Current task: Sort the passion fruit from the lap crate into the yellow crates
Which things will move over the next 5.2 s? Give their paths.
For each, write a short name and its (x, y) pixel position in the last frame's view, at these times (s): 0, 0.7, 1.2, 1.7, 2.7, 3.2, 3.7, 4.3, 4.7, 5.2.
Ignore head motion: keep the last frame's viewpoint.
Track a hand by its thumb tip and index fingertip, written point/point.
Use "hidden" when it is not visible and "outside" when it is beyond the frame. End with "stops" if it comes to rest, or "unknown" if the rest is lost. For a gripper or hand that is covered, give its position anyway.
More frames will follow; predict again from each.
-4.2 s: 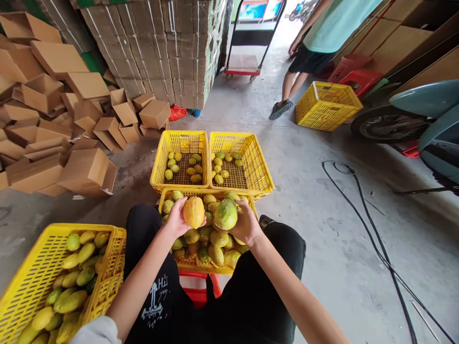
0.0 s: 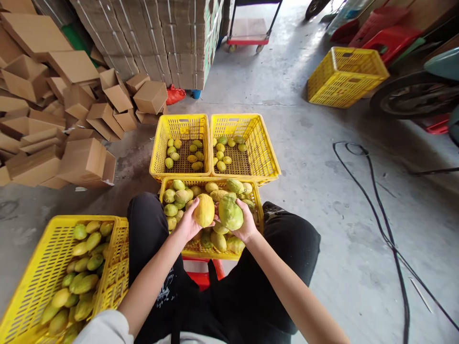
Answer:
large green passion fruit: (230, 212) (227, 206) (228, 213) (233, 207) (234, 205) (222, 207) (230, 209) (227, 206) (230, 204) (227, 206)
left hand: (198, 198)/(209, 202) (192, 196)/(199, 194) (198, 199)/(203, 196) (193, 196)/(196, 192) (189, 194)/(200, 196) (195, 197)/(199, 196) (189, 195)/(201, 195) (193, 196)/(206, 197) (194, 197)/(203, 197) (195, 198)/(206, 201)

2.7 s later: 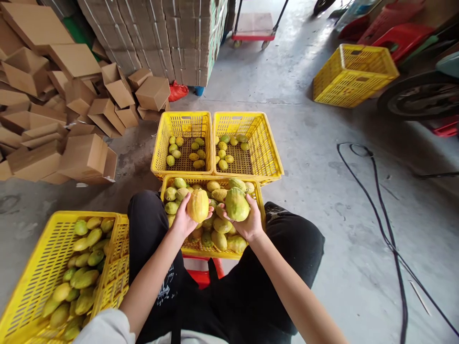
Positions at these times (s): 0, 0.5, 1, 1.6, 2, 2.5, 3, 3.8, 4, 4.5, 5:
large green passion fruit: (237, 204) (224, 206) (232, 208) (229, 205) (233, 203) (229, 205) (237, 206) (233, 203) (241, 202) (234, 205) (240, 208)
left hand: (191, 192)/(202, 194) (197, 195)/(201, 195) (191, 193)/(203, 193) (195, 195)/(208, 196) (195, 196)/(205, 196) (197, 196)/(208, 200) (200, 198)/(205, 196) (193, 196)/(201, 194) stops
right hand: (245, 194)/(232, 193) (234, 202)/(224, 194) (240, 196)/(224, 198) (238, 199)/(227, 194) (240, 197)/(229, 195) (235, 199)/(224, 197) (243, 196)/(232, 195) (247, 194)/(230, 191) (250, 195)/(236, 193) (242, 196)/(231, 194) (249, 196)/(235, 195)

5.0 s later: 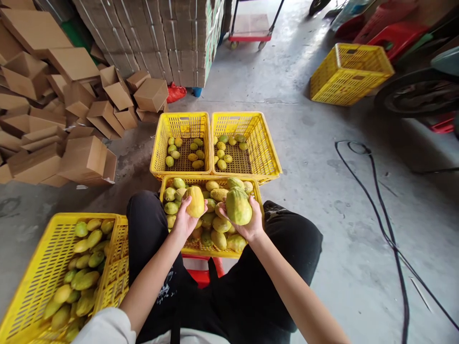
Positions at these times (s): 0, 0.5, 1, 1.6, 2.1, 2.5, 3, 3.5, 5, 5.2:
large green passion fruit: (239, 206) (235, 205) (238, 208) (234, 207) (236, 202) (232, 205) (236, 201) (229, 205) (229, 203) (234, 205)
right hand: (248, 195)/(234, 194) (244, 194)/(231, 193) (244, 196)/(232, 194) (243, 196)/(231, 193) (243, 196)/(233, 191) (238, 196)/(231, 193) (246, 195)/(232, 192) (241, 196)/(228, 195) stops

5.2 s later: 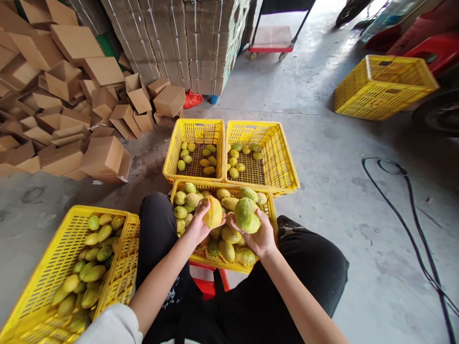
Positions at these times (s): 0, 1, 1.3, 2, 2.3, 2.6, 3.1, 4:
large green passion fruit: (247, 215) (241, 220) (240, 222) (240, 218) (239, 219) (238, 221) (245, 217) (238, 214)
left hand: (210, 203)/(211, 199) (209, 203)/(213, 193) (207, 203)/(213, 194) (209, 202)/(216, 202) (214, 206)/(214, 202) (211, 205)/(215, 203) (203, 198)/(215, 201) (209, 202)/(218, 205)
right hand: (254, 208)/(245, 204) (250, 212)/(238, 209) (244, 215)/(236, 207) (249, 211)/(238, 207) (244, 211)/(235, 206) (245, 210)/(234, 205) (252, 207)/(239, 204) (247, 212)/(235, 203)

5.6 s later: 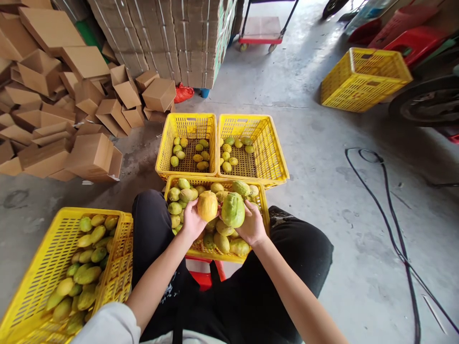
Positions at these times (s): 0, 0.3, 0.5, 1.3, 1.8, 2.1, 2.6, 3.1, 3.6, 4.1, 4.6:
right hand: (244, 200)/(231, 196) (245, 202)/(232, 198) (246, 201)/(235, 199) (249, 199)/(235, 195) (242, 202)/(232, 196) (248, 199)/(234, 194) (249, 200)/(236, 196) (244, 200)/(232, 199) (235, 204)/(226, 199) (238, 202)/(228, 198) (242, 201)/(232, 200)

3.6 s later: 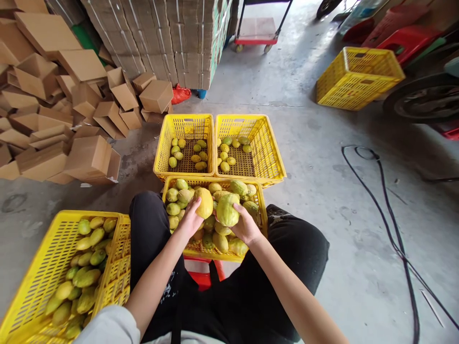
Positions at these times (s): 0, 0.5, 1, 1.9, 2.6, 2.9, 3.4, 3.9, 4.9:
yellow passion fruit: (203, 203) (204, 204) (202, 203) (205, 204) (206, 205) (202, 204) (205, 206) stops
large green passion fruit: (228, 209) (227, 209) (233, 208) (236, 208) (233, 209) (233, 209) (235, 209) (243, 207) (235, 207)
right hand: (232, 203)/(223, 199) (235, 202)/(225, 198) (239, 200)/(229, 199) (243, 199)/(232, 197) (243, 202)/(233, 195) (242, 202)/(231, 197) (242, 198)/(231, 197) (250, 197)/(239, 196) (243, 198)/(234, 196)

